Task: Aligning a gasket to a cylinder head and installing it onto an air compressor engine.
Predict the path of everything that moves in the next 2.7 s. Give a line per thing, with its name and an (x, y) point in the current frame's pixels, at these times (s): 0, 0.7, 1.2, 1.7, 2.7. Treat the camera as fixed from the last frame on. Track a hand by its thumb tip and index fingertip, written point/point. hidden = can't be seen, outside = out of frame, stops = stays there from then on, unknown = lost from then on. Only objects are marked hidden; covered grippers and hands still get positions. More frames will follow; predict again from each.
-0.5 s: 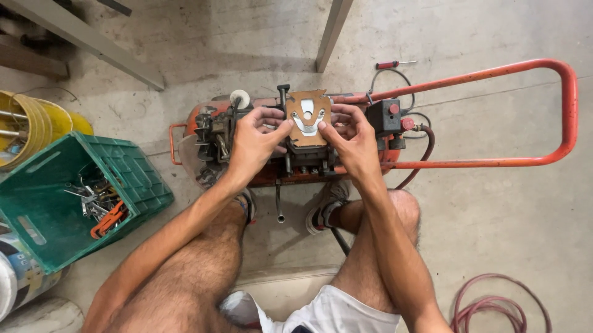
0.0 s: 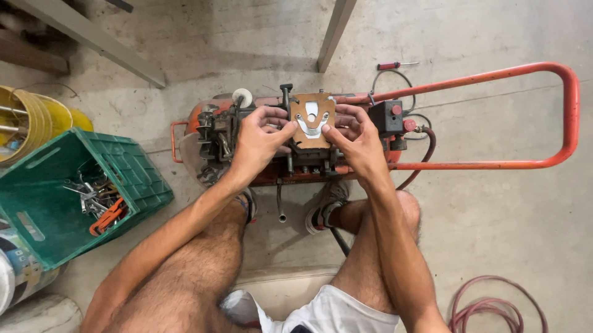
left hand: (297, 124)/(284, 116) (307, 137)/(292, 123) (308, 138)/(293, 123) (305, 138)/(291, 124) (310, 140)/(293, 125)
right hand: (322, 127)/(334, 106) (321, 129)/(334, 111) (314, 136)/(325, 119) (316, 135)/(326, 120) (320, 136)/(330, 134)

